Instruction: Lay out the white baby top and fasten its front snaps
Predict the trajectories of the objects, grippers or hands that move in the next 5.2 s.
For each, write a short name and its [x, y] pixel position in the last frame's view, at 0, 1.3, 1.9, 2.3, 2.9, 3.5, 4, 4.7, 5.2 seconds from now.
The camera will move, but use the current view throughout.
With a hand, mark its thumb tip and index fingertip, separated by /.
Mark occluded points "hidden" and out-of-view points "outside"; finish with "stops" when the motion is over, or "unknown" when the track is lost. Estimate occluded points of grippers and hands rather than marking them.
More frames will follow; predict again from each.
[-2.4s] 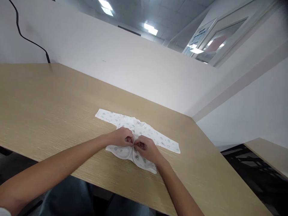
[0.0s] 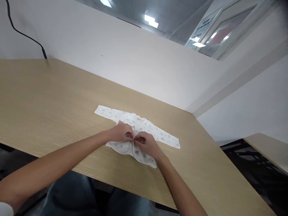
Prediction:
left hand: [132, 140]/[131, 140] [131, 139]/[131, 139] [130, 139]/[129, 139] [131, 139]/[129, 139] [131, 136]/[130, 135] [133, 135]/[131, 135] [137, 138]/[131, 136] [110, 110]/[110, 109] [107, 105]/[106, 106]
right hand: [137, 142]/[135, 142] [137, 142]/[136, 142] [136, 141]/[136, 142] [135, 140]/[135, 142] [141, 135]/[140, 136] [140, 136]/[135, 129] [138, 136]/[136, 138] [163, 131]/[164, 129] [173, 130]/[173, 131]

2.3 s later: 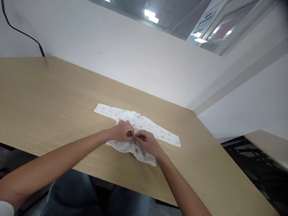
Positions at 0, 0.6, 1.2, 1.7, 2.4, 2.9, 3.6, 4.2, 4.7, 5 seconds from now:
white patterned baby top: [135, 135] [135, 133] [135, 133] [135, 134] [135, 131] [135, 131] [138, 119] [136, 130] stops
left hand: [131, 138]/[129, 138] [132, 134]/[131, 133] [134, 133]/[131, 134] [137, 136]/[132, 134] [110, 109]/[110, 107] [107, 103]/[106, 104] [107, 96]/[105, 97] [99, 114]/[98, 113] [100, 112]/[99, 111] [125, 115]/[129, 108]
right hand: [136, 138]/[135, 140] [142, 133]/[141, 134] [140, 134]/[135, 127] [139, 134]/[136, 136] [164, 129]/[164, 126] [174, 128]/[173, 129] [186, 127]/[185, 127] [178, 140]/[177, 143] [176, 140]/[182, 143] [177, 140]/[181, 142]

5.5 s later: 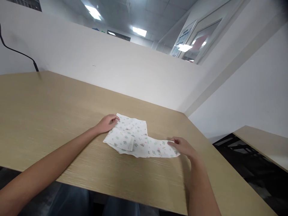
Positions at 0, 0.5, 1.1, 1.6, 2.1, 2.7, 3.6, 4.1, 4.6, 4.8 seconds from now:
left hand: [117, 122]/[120, 122] [114, 123]/[116, 122] [114, 123]/[116, 123] [115, 123]/[117, 123] [115, 124]/[117, 124] [120, 128]/[118, 124] [121, 128]/[118, 125] [121, 128]/[118, 124] [119, 127]/[118, 125] [119, 126]/[116, 127]
right hand: [168, 144]/[176, 146] [149, 132]/[148, 135] [146, 132]/[145, 135] [143, 135]/[143, 137] [146, 136]/[144, 138] [142, 136]/[142, 142] [141, 140]/[146, 142] [142, 140]/[147, 142] [141, 140]/[139, 139] [140, 146]/[136, 144]

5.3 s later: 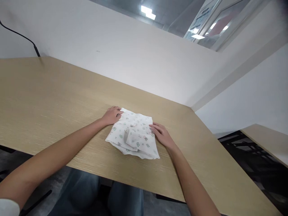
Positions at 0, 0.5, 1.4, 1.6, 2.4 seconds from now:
white patterned baby top: [134, 133] [135, 134] [134, 145] [133, 147] [143, 125]
left hand: [121, 115]/[124, 115] [126, 115]/[124, 106] [125, 114]/[133, 103] [129, 117]/[133, 117] [128, 114]/[127, 114]
right hand: [151, 128]/[150, 126] [155, 125]/[156, 120] [170, 131]/[164, 123] [167, 129]/[161, 128] [161, 129]/[160, 129]

